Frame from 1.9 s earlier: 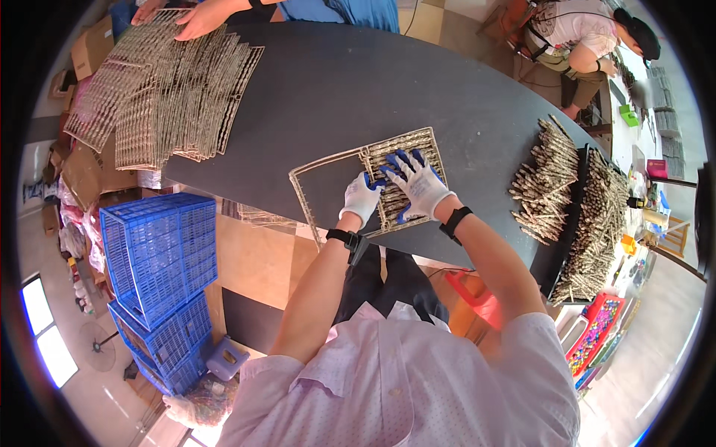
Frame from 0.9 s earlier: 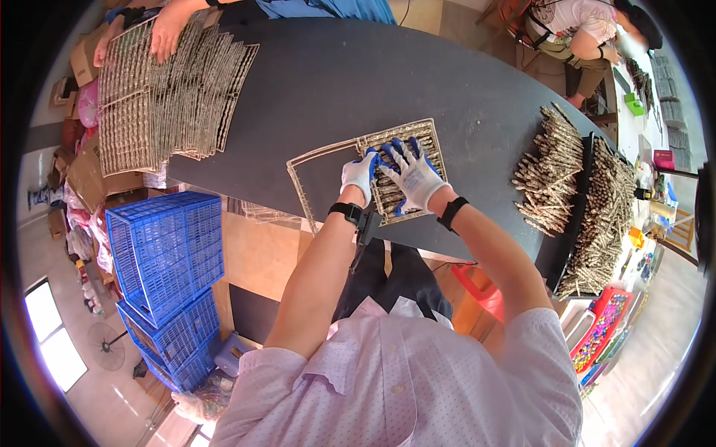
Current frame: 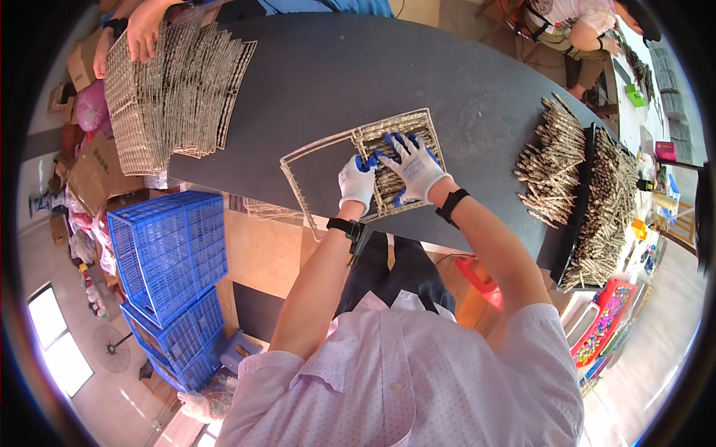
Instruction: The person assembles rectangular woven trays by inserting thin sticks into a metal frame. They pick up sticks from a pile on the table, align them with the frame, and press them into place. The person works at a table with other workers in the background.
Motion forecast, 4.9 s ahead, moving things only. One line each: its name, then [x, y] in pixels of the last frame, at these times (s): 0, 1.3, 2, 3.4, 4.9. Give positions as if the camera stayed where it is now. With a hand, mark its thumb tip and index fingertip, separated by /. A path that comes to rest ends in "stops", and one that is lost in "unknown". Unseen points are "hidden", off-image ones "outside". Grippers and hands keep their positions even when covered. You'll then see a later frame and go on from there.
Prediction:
bunch of beige rectangular frames: [365, 171] [364, 171] [365, 175] [381, 178] [517, 214]
large bunch of beige sticks: [398, 164] [402, 167] [406, 169] [394, 158] [531, 213]
left hand: [372, 164]/[363, 159] [377, 166]/[361, 150] [385, 167]/[371, 147] [402, 180]/[404, 153] [535, 232]/[545, 215]
right hand: [398, 199]/[381, 155] [401, 195]/[382, 150] [404, 199]/[385, 156] [385, 153]/[376, 145] [511, 234]/[510, 227]

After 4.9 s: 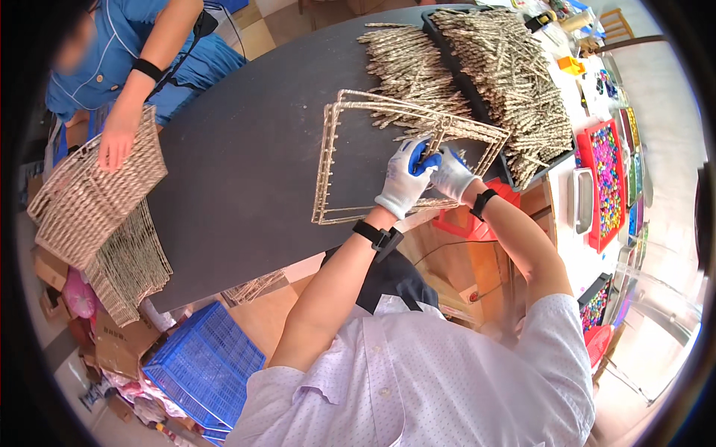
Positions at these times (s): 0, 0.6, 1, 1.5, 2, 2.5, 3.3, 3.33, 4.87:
bunch of beige rectangular frames: [412, 156] [392, 137] [361, 137] [342, 155] [292, 201] [245, 219] [211, 209] [215, 207] [208, 238]
large bunch of beige sticks: [434, 143] [430, 119] [430, 119] [430, 119] [430, 119] hidden hidden hidden hidden
single beige stick: hidden hidden [433, 179] [433, 186] [392, 212] [346, 218] [269, 227] [270, 227] [348, 201]
small bunch of beige sticks: hidden hidden hidden [366, 89] [299, 129] [272, 138] [210, 131] [214, 130] [193, 181]
left hand: [432, 161]/[428, 139] [405, 125]/[402, 115] [358, 119]/[356, 110] [341, 139]/[338, 125] [285, 187]/[283, 171] [254, 206]/[240, 183] [214, 191]/[199, 179] [218, 190]/[203, 176] [203, 225]/[193, 216]
right hand: [429, 176]/[425, 170] [439, 155]/[433, 133] [440, 206]/[444, 206] [444, 164]/[452, 162] [451, 170]/[456, 168] [306, 236]/[296, 211] [280, 225]/[267, 215] [282, 225]/[269, 214] [362, 197]/[351, 187]

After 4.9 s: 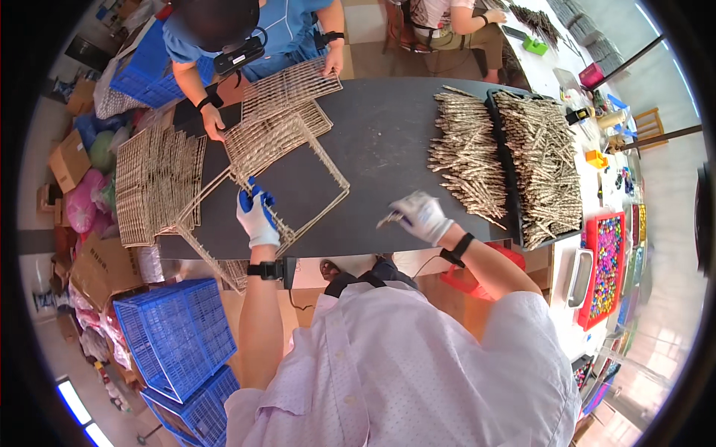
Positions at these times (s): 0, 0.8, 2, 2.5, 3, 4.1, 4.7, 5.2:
bunch of beige rectangular frames: [260, 203] [294, 216] [272, 212] [279, 219] [281, 213] [210, 265] [238, 323] [294, 329]
small bunch of beige sticks: [268, 151] [316, 164] [282, 178] [283, 174] [282, 176] [396, 205] [478, 184] hidden
left hand: [261, 191]/[255, 179] [300, 202]/[293, 192] [276, 211]/[261, 198] [285, 212]/[271, 196] [283, 204]/[268, 191] [207, 258]/[196, 252] [225, 311]/[218, 309] [281, 317]/[279, 318]
right hand: [401, 219]/[396, 208] [493, 169]/[495, 152] [295, 154]/[278, 164] [285, 162]/[274, 160] [274, 163]/[265, 161] [388, 225]/[388, 225] [494, 175]/[477, 182] [427, 259]/[426, 254]

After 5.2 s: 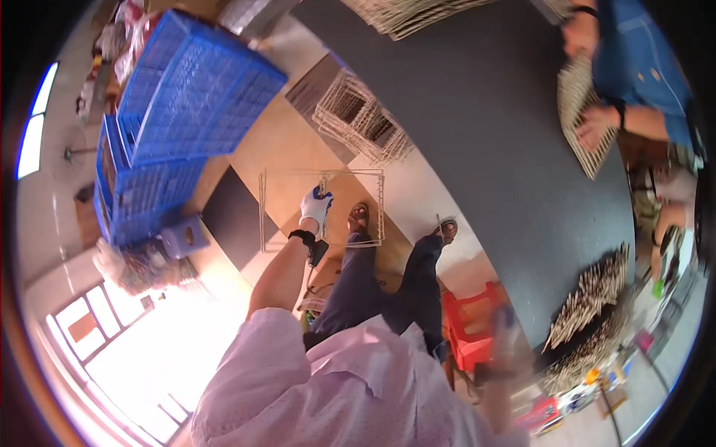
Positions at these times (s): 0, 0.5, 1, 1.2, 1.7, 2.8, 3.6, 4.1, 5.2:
bunch of beige rectangular frames: [322, 209] [354, 117] [387, 140] [387, 140] [387, 140] [387, 140] [387, 140] [387, 140] hidden
left hand: [330, 193]/[325, 189] [375, 121]/[362, 103] [313, 221]/[311, 214] [304, 241]/[302, 232] [308, 235]/[306, 227] [278, 205]/[278, 207] [369, 72]/[327, 36] [382, 8]/outside outside
right hand: [501, 310]/[501, 305] [439, 267]/[442, 261] [448, 231]/[461, 231] [447, 228]/[458, 225] [440, 245]/[444, 238] [577, 315]/[584, 310] [561, 261]/[567, 250] [533, 173]/[537, 154] outside

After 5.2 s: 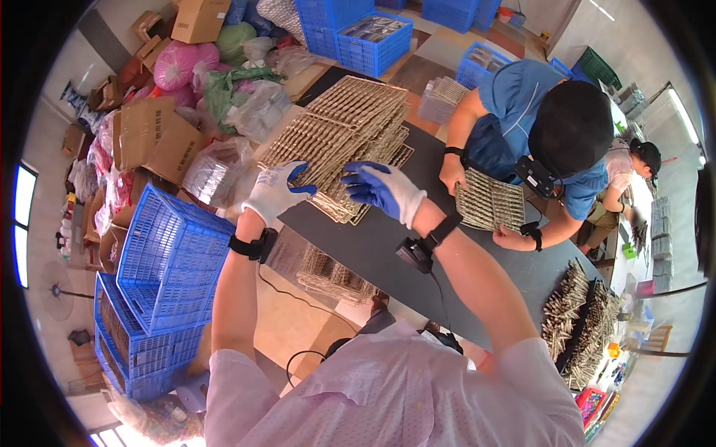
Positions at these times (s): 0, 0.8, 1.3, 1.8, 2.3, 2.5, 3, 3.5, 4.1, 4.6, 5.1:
stack of beige stick-filled panels: [333, 129] [335, 136] [333, 138] [334, 139] [334, 141] [335, 141] [342, 130] [349, 124] [345, 122] [352, 109] [357, 113]
left hand: [311, 191]/[302, 161] [323, 202]/[312, 174] [327, 213]/[309, 172] [320, 207]/[304, 171] [295, 193]/[278, 170] [292, 209]/[291, 204] [312, 190]/[317, 181] [326, 170]/[325, 161] [326, 168]/[326, 161] [324, 180]/[323, 180] [326, 107]/[337, 102]
right hand: [362, 166]/[347, 169] [354, 190]/[353, 193] [341, 205]/[337, 209] [332, 207]/[327, 210] [338, 205]/[337, 207] [328, 205]/[331, 187] [331, 198]/[330, 152] [341, 174]/[338, 139] [340, 172]/[337, 144] [350, 148]/[346, 121] [372, 163]/[365, 131]

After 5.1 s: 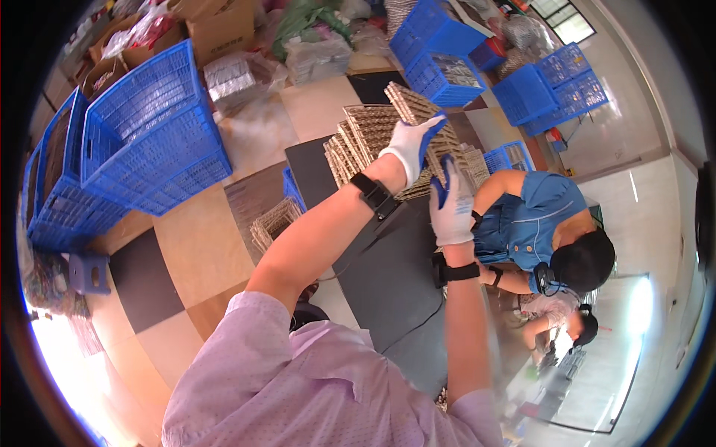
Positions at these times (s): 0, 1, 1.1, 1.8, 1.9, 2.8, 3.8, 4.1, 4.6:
stack of beige stick-filled panels: [431, 134] [416, 315] [409, 334] [412, 323] [401, 329] [393, 333] [395, 330] [406, 333] [412, 339]
left hand: [433, 116]/[439, 119] [349, 313]/[352, 297] [367, 307]/[374, 297] [372, 298]/[377, 277] [365, 306]/[367, 285] [400, 334]/[412, 317] [375, 329]/[384, 308] [371, 333]/[388, 308] [362, 351]/[384, 339]
right hand: [431, 184]/[448, 159] [457, 332]/[463, 320] [441, 352]/[441, 342] [427, 355]/[433, 348] [424, 355]/[427, 350] [420, 364]/[417, 358] [412, 364]/[413, 367] [425, 366]/[426, 364] [444, 360]/[435, 356]

